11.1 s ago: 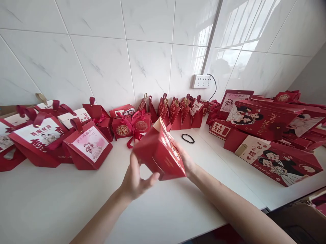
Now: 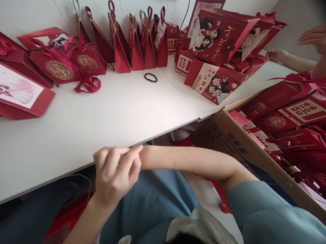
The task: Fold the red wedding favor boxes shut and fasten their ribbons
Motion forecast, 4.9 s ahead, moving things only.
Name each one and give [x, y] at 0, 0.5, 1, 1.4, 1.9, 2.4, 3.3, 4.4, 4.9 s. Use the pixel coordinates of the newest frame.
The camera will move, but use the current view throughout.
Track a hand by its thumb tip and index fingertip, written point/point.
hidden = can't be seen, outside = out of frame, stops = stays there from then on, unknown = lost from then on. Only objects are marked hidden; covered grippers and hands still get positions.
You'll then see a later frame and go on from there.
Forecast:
red favor box with pink wedding picture: [19, 94] [19, 94] [19, 94] outside [9, 89] [112, 100] [111, 110] [112, 112] [113, 112]
left hand: [133, 155]/[143, 149] [177, 171]/[179, 147] unknown

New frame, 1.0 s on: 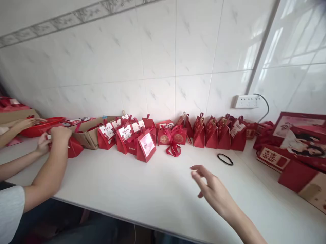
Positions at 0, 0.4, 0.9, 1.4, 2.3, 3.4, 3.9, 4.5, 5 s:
red favor box with pink wedding picture: [146, 146] [146, 142] [149, 143] [191, 165] [191, 175] [192, 177] [192, 178] stops
right hand: [192, 171]/[191, 175] [202, 167]/[199, 167] [197, 171]/[194, 173] [202, 150]/[198, 155] [200, 161]/[196, 160] stops

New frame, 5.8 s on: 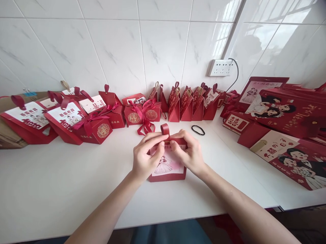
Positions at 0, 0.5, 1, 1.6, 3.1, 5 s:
red favor box with pink wedding picture: [167, 163] [166, 155] [162, 136] [166, 126] [172, 125] [186, 142]
left hand: [162, 141]/[170, 137] [154, 136]/[158, 129] [141, 129]/[134, 118] [158, 133]/[150, 125] [158, 139]/[152, 130] [178, 162]/[173, 147]
right hand: [173, 141]/[171, 142] [174, 147]/[177, 124] [173, 134]/[170, 129] [179, 126]/[171, 126] [173, 138]/[172, 130] unknown

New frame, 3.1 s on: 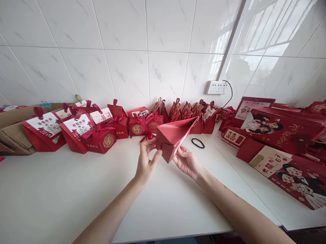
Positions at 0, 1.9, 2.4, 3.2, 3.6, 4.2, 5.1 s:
red favor box with pink wedding picture: [173, 138] [186, 154] [178, 151] [170, 138] [165, 145] [172, 137] [182, 142]
left hand: [161, 150]/[155, 141] [179, 174]/[174, 157] [173, 170]/[156, 143] [166, 155]/[167, 143] [153, 141]/[165, 156] [172, 159]/[161, 138] [165, 163]/[165, 167]

